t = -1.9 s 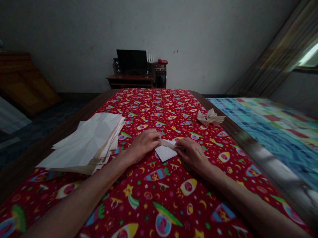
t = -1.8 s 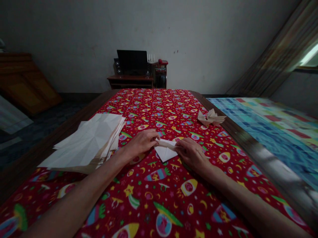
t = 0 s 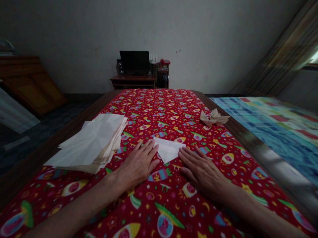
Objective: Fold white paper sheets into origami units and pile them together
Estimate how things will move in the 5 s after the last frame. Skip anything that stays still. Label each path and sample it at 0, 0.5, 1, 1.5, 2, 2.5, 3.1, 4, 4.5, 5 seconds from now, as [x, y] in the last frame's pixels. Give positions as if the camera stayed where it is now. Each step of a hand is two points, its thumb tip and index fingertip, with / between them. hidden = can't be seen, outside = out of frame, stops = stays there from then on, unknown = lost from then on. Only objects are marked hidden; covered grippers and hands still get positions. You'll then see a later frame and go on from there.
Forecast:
small folded white paper: [168, 149] [168, 149] [167, 148] [168, 146] [173, 146] [173, 147] [172, 144] stops
left hand: [159, 162]/[160, 147] [160, 144]/[157, 143] [159, 148]/[159, 142] [160, 141]/[157, 142] [168, 149]/[168, 150] [163, 151]/[165, 152] [162, 144]/[157, 149] [159, 144]/[157, 147] [173, 158]/[179, 155] [179, 168]/[183, 151]
right hand: [182, 170]/[177, 155] [177, 152]/[181, 153] [177, 151]/[179, 141] [180, 147]/[179, 145] [183, 150]/[183, 152] [184, 157]/[183, 158] [184, 147]/[186, 150] [184, 146]/[186, 150] [184, 146]/[186, 150] [186, 146]/[183, 141]

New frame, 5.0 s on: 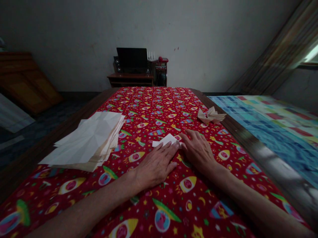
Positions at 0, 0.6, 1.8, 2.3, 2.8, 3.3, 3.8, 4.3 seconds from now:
small folded white paper: [169, 140] [169, 142] [167, 141] [165, 137] [160, 137] [165, 145] [166, 149] [169, 149]
left hand: [177, 165]/[180, 148] [167, 162]/[168, 147] [150, 152]/[156, 144] [159, 146]/[156, 136] unknown
right hand: [184, 144]/[181, 138] [177, 165]/[173, 147] [173, 151]/[171, 151] [174, 144]/[173, 146] [167, 144]/[167, 146] [173, 144]/[172, 140] [173, 146]/[172, 147] [175, 148]/[171, 147]

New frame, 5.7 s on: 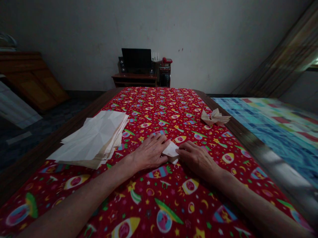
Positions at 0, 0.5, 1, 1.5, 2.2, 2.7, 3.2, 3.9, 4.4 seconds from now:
left hand: [168, 156]/[171, 143] [160, 159]/[165, 152] [161, 161]/[168, 152] [163, 160]/[168, 155] [165, 156]/[165, 154] [164, 153]/[164, 155] [163, 151]/[162, 153] [164, 151]/[163, 152] [166, 154]/[166, 155]
right hand: [181, 156]/[177, 155] [182, 155]/[177, 154] [186, 162]/[175, 155] [183, 162]/[172, 158] [180, 153]/[179, 156] [181, 154]/[180, 158] [180, 153]/[180, 157] [177, 155]/[176, 152] [177, 156]/[173, 156]

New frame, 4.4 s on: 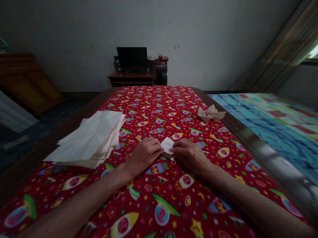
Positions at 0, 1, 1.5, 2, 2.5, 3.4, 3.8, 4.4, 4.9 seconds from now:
left hand: [163, 151]/[163, 152] [165, 145]/[163, 148] [167, 147]/[160, 152] [167, 152]/[163, 153] [161, 152]/[158, 153] [162, 150]/[167, 143] [158, 163]/[172, 152] [159, 167]/[170, 153] [153, 165]/[160, 153]
right hand: [174, 152]/[170, 153] [173, 143]/[176, 147] [174, 143]/[177, 148] [175, 151]/[176, 154] [175, 149]/[177, 154] [174, 148]/[179, 151] [174, 148]/[178, 151] [181, 164]/[167, 152] [186, 165]/[174, 153]

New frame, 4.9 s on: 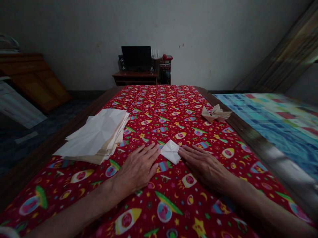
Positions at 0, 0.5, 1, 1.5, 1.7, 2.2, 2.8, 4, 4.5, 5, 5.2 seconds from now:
small folded white paper: [170, 151] [171, 149] [165, 140] [166, 144] [165, 150] [166, 149] [164, 149] [163, 146] stops
left hand: [156, 164]/[163, 151] [161, 152]/[166, 149] [160, 140]/[165, 134] [163, 141]/[163, 125] [162, 145]/[170, 135] [161, 148]/[166, 141] [161, 159]/[165, 151] [159, 154]/[160, 156] [155, 146]/[153, 151] [155, 148]/[152, 152] [154, 149]/[150, 152]
right hand: [189, 164]/[177, 153] [172, 155]/[177, 157] [173, 145]/[172, 149] [169, 140]/[167, 141] [173, 145]/[170, 137] [172, 148]/[172, 146] [175, 161]/[169, 160] [174, 154]/[166, 150] [169, 142]/[172, 147] [168, 141]/[172, 144] [168, 141]/[172, 143]

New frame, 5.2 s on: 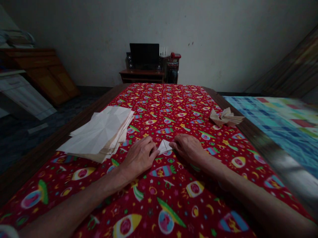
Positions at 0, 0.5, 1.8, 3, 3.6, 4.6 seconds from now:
small folded white paper: [164, 147] [166, 145] [165, 145] [163, 147] [163, 147] [166, 140]
left hand: [157, 150]/[154, 153] [155, 155]/[171, 148] [149, 161]/[168, 149] [146, 154]/[160, 148] [153, 152]/[165, 142] [167, 144]/[168, 129]
right hand: [172, 143]/[177, 146] [171, 143]/[177, 146] [173, 170]/[167, 150] [171, 155]/[171, 156] [170, 151]/[171, 153] [173, 146]/[171, 146]

